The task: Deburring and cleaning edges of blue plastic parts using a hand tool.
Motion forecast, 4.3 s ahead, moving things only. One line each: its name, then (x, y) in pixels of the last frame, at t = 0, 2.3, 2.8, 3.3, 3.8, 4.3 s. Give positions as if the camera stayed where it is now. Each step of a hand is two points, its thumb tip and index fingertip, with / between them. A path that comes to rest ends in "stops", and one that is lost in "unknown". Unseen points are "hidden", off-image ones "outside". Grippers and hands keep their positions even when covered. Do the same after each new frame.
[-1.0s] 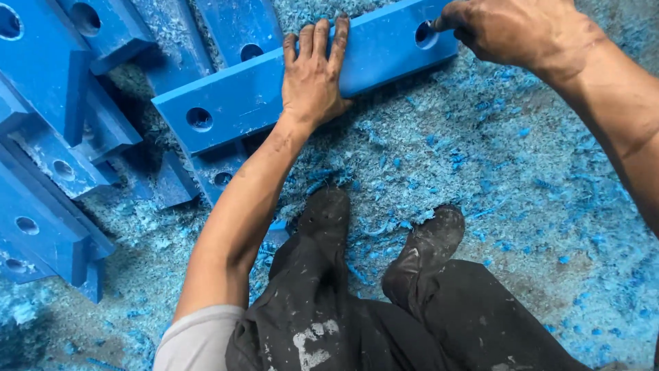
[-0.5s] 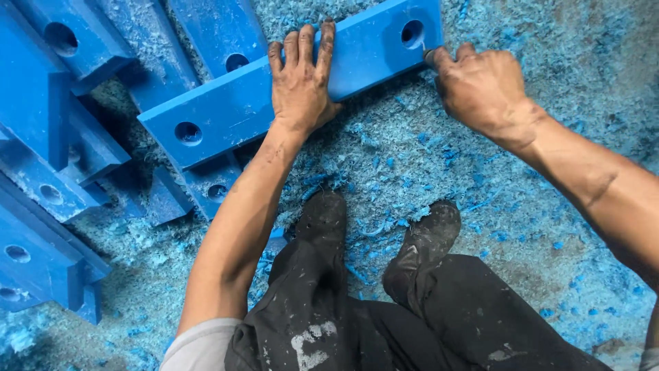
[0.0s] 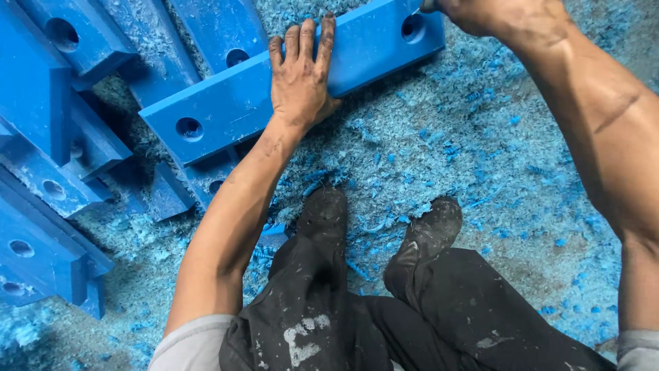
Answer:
grey deburring hand tool: hidden hidden hidden hidden (644, 144) (587, 146)
blue plastic plate with pointed end: (31, 82) (31, 82) outside outside (465, 109) (527, 212)
left hand: (337, 102)/(329, 19) (251, 154)/(221, 145) (162, 65)/(73, 56) (126, 18)/outside (320, 205)/(278, 143) (411, 188)/(416, 124)

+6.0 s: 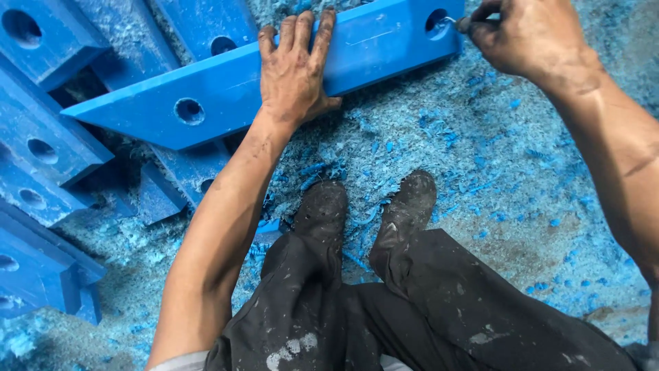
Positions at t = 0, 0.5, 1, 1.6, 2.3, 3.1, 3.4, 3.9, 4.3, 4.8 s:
grey deburring hand tool: (474, 24) outside outside (533, 43) (362, 26) (398, 50) (363, 60) (411, 38) (569, 39) (516, 250)
blue plastic plate with pointed end: (297, 70) (299, 47) (211, 32) (263, 67) (241, 90) (246, 89) (248, 85) (253, 88) (307, 81) (484, 84)
left hand: (338, 104)/(329, 10) (333, 77)/outside outside (289, 144)/(274, 122) (291, 111)/(261, 23) (296, 105)/(275, 19) (300, 103)/(283, 14) (302, 106)/(281, 13) (334, 101)/(336, 4) (481, 132)/(627, 118)
right hand: (479, 31)/(479, 22) outside outside (548, 47)/(557, 23) (379, 28)/(374, 17) (406, 56)/(410, 43) (377, 69)/(370, 59) (409, 49)/(415, 37) (564, 55)/(595, 19) (489, 254)/(519, 238)

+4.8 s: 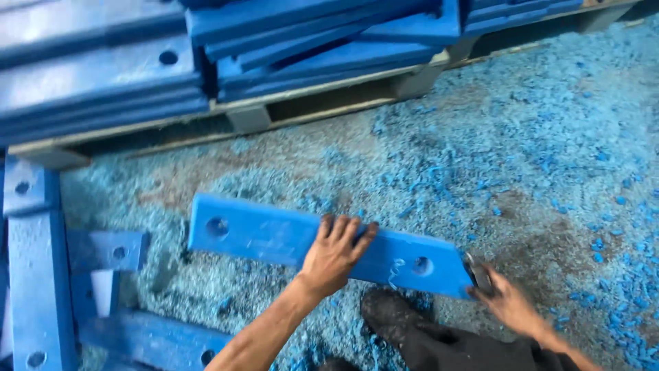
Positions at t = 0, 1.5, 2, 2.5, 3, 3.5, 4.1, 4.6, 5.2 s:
grey deburring hand tool: (479, 274) outside (557, 128) (367, 201) (337, 243) (380, 213) (399, 196) (388, 206) (361, 204)
blue plastic plate with pointed end: (329, 245) outside hidden hidden hidden hidden hidden hidden hidden
right hand: (467, 293)/(474, 265) outside (550, 139)/(546, 118) (359, 217)/(350, 193) (336, 262)/(325, 239) (374, 228)/(360, 218) (389, 203)/(384, 196) (386, 221)/(376, 213) (363, 220)/(349, 211)

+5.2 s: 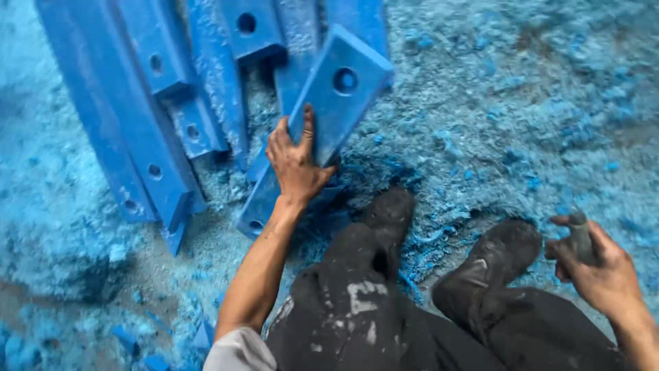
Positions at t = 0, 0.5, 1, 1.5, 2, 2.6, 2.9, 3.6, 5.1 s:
grey deburring hand tool: (581, 239) (514, 191) (474, 130) (470, 135) (454, 161) (475, 164) (535, 208) (524, 215) (445, 123)
rectangular blue plastic plate with two holes: (314, 134) (359, 132) (360, 138) (357, 142) (355, 138) (361, 134) (369, 141) (367, 121) (352, 132)
left hand: (337, 171)/(305, 112) (390, 162)/(404, 99) (390, 171)/(407, 110) (389, 174)/(405, 115) (389, 170)/(406, 108) (392, 168)/(408, 103) (392, 168)/(403, 102) (348, 158)/(331, 152) (380, 154)/(397, 99)
right hand: (555, 245)/(558, 222) (506, 202)/(510, 178) (486, 137)/(478, 128) (491, 135)/(478, 126) (468, 173)/(473, 164) (467, 162)/(477, 157) (530, 201)/(529, 200) (517, 218)/(521, 200) (453, 124)/(448, 121)

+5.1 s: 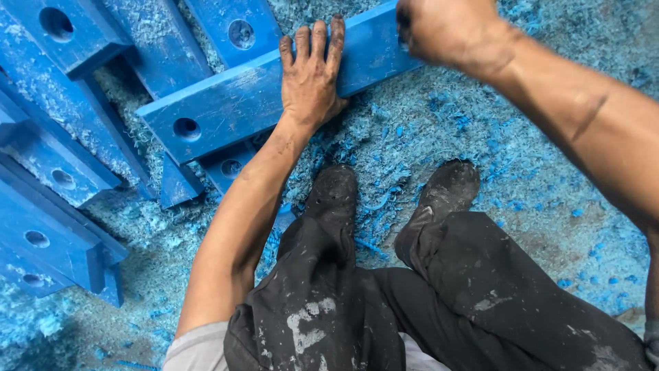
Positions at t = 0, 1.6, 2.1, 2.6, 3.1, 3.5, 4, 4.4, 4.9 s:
grey deburring hand tool: (404, 26) outside outside outside outside outside outside outside outside
rectangular blue plastic plate with two holes: (299, 82) outside outside outside outside outside outside hidden hidden
left hand: (340, 94)/(337, 17) outside unknown
right hand: (414, 23)/(407, 22) outside outside outside outside (654, 343)/outside outside unknown

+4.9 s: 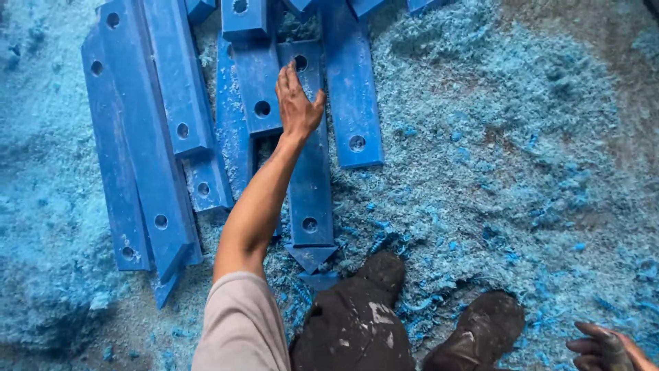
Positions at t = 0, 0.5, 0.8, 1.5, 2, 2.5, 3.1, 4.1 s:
grey deburring hand tool: (616, 352) (586, 358) (565, 343) (587, 293) (496, 194) (469, 189) (498, 195) hidden
dusty rectangular blue plastic plate with two holes: (308, 149) (308, 149) (283, 145) (514, 196) (405, 189) (385, 185) stops
left hand: (320, 86)/(291, 58) (298, 152)/(264, 135) (309, 179)/(256, 152) (383, 213)/(409, 159) (408, 223)/(416, 165) (405, 220)/(420, 165) (409, 219)/(424, 164) (405, 209)/(417, 154)
right hand: (599, 333)/(587, 327) (577, 343)/(568, 345) (543, 351)/(546, 326) (566, 310)/(576, 283) (497, 203)/(501, 194) (484, 190)/(484, 186) (502, 197)/(508, 193) unknown

